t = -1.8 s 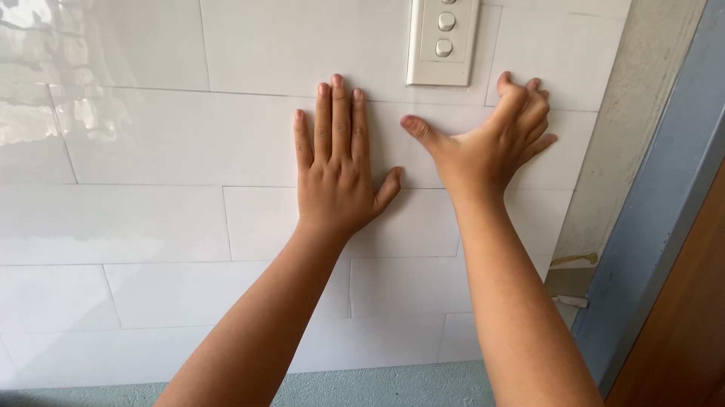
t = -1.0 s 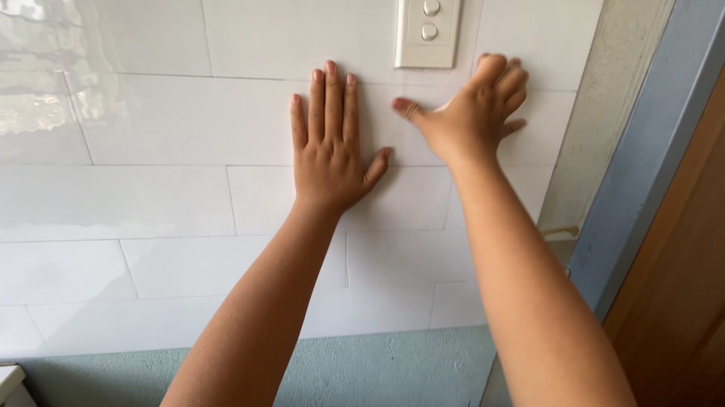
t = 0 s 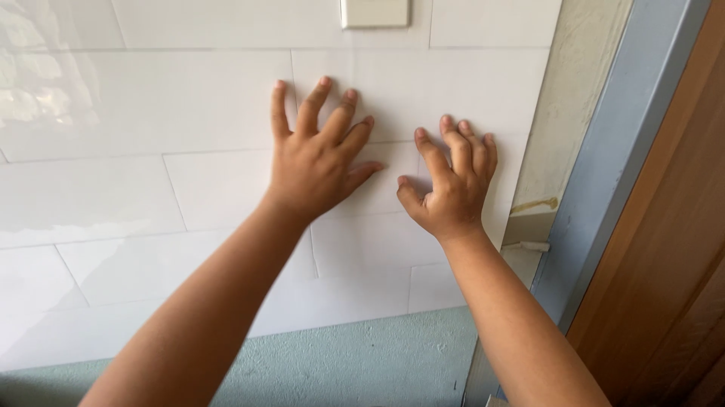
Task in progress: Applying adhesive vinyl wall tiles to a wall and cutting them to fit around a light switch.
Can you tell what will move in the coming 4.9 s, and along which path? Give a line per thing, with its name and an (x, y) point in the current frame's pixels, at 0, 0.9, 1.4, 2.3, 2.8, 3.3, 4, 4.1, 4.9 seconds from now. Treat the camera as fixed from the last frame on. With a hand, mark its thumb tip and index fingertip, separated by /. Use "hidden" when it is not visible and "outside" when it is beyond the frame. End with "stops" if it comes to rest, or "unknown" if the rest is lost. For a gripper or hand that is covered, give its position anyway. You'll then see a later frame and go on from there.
left hand: (378, 166)/(365, 121) (408, 164)/(400, 110) (330, 203)/(300, 133) (316, 224)/(288, 171) (281, 288)/(254, 233) (226, 311)/(190, 247) (205, 279)/(137, 238) (208, 281)/(142, 240) (204, 289)/(139, 248)
right hand: (402, 174)/(417, 138) (407, 166)/(430, 119) (381, 178)/(402, 117) (398, 185)/(424, 137) (391, 268)/(415, 212) (406, 269)/(427, 221) (431, 248)/(456, 202) (432, 243)/(455, 202) (409, 246)/(440, 209)

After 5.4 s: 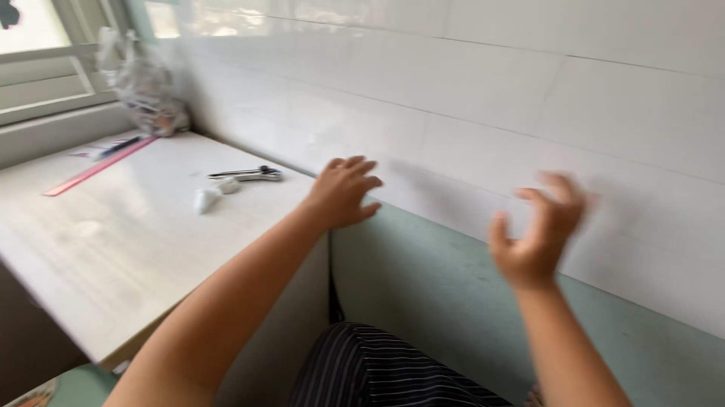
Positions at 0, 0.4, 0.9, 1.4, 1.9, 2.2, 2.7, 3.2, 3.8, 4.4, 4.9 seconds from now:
silver utility knife: (248, 174) (248, 174) (248, 174) (258, 187) (273, 192) (356, 191) (586, 262) (658, 295) (608, 289) (596, 292) (583, 275)
left hand: (380, 206)/(380, 180) (188, 194)/(184, 179) (227, 204)/(210, 171) (233, 202)/(218, 169) (237, 220)/(229, 182) (296, 188)/(300, 150) (579, 256)/(614, 241) (660, 288)/(673, 256) (597, 269)/(615, 251) (596, 276)/(599, 244) (579, 263)/(586, 232)
right hand: (498, 210)/(522, 193) (269, 192)/(275, 165) (253, 194)/(262, 166) (256, 188)/(266, 180) (279, 199)/(288, 193) (366, 218)/(370, 210) (557, 299)/(581, 310) (675, 323)/(642, 348) (629, 353)/(635, 340) (616, 311)/(616, 336) (597, 313)/(611, 325)

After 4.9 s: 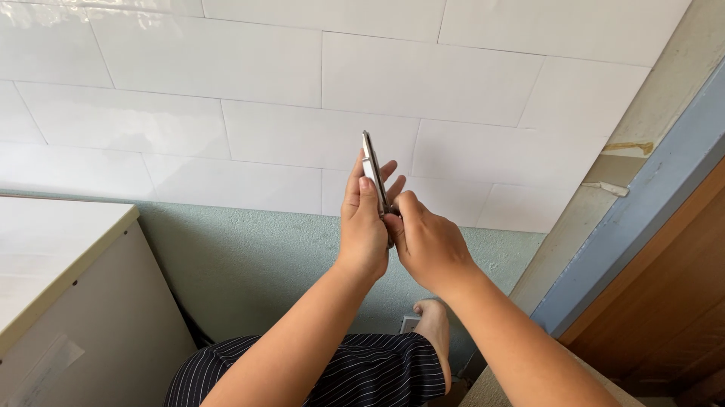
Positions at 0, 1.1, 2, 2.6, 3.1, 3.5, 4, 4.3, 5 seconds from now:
silver utility knife: (377, 188) (373, 186) (373, 184) (371, 191) (373, 194) (373, 197) (373, 195) (371, 195) (408, 213)
left hand: (364, 178)/(368, 152) (361, 174)/(369, 154) (361, 170)/(370, 148) (358, 177)/(372, 163) (361, 179)/(372, 161) (361, 181)/(376, 168) (359, 177)/(373, 163) (358, 180)/(376, 171) (398, 198)/(405, 175)
right hand: (390, 213)/(404, 218) (385, 213)/(389, 194) (386, 212)/(387, 207) (391, 229)/(382, 218) (386, 224)/(386, 207) (394, 227)/(383, 220) (386, 225)/(384, 205) (386, 223)/(381, 202) (409, 180)/(408, 165)

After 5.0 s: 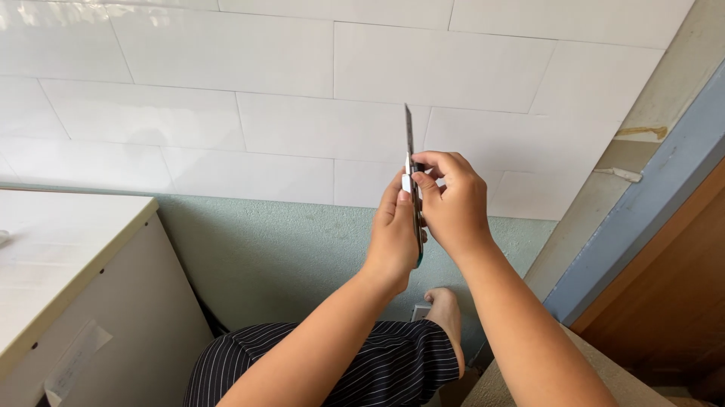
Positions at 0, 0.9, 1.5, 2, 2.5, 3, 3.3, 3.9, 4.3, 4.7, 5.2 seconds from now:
silver utility knife: (415, 206) (449, 204) (496, 208) (526, 207) (530, 206) (625, 180) (631, 164) (584, 151) (579, 152) (579, 151) (587, 147)
left hand: (404, 192)/(411, 169) (443, 206)/(449, 174) (491, 215)/(499, 184) (523, 214)/(534, 181) (527, 212)/(525, 175) (498, 159)/(507, 99) (484, 157)/(495, 99) stops
right hand: (415, 174)/(414, 158) (471, 176)/(463, 194) (522, 185)/(503, 206) (554, 181)/(534, 218) (557, 185)/(529, 201) (609, 174)/(623, 165) (607, 173)/(624, 159) (572, 163)/(561, 136) (566, 161)/(557, 136) (568, 160)/(558, 138) (575, 154)/(565, 136)

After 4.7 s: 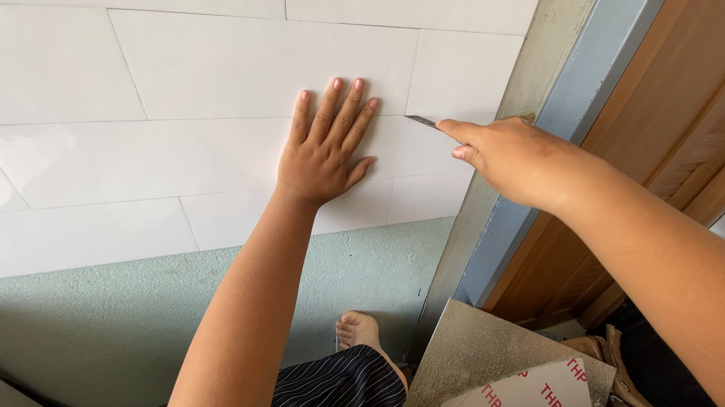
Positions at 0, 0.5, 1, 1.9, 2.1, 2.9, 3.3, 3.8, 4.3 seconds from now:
silver utility knife: (464, 141) (471, 136) (475, 142) (483, 140) (485, 138) (488, 138) (505, 146) (500, 139) (468, 211)
right hand: (458, 152)/(444, 129) (462, 146)/(450, 126) (462, 149)/(451, 129) (466, 148)/(453, 126) (469, 146)/(457, 126) (468, 145)/(454, 125) (489, 161)/(478, 139) (483, 149)/(470, 129) (448, 210)/(452, 193)

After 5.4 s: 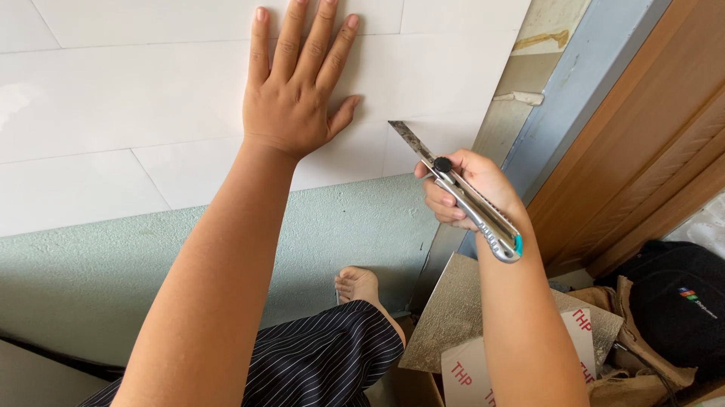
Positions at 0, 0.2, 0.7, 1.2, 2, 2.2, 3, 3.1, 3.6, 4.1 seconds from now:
silver utility knife: (473, 207) (486, 198) (494, 191) (503, 199) (516, 199) (525, 194) (537, 181) (544, 174) (550, 182) (552, 176)
right hand: (446, 159)/(423, 175) (456, 152)/(431, 169) (456, 148)/(438, 167) (465, 153)/(449, 171) (476, 151)/(459, 171) (490, 146)/(471, 165) (495, 136)/(476, 157) (497, 131)/(479, 155) (504, 134)/(489, 158) (506, 133)/(490, 154)

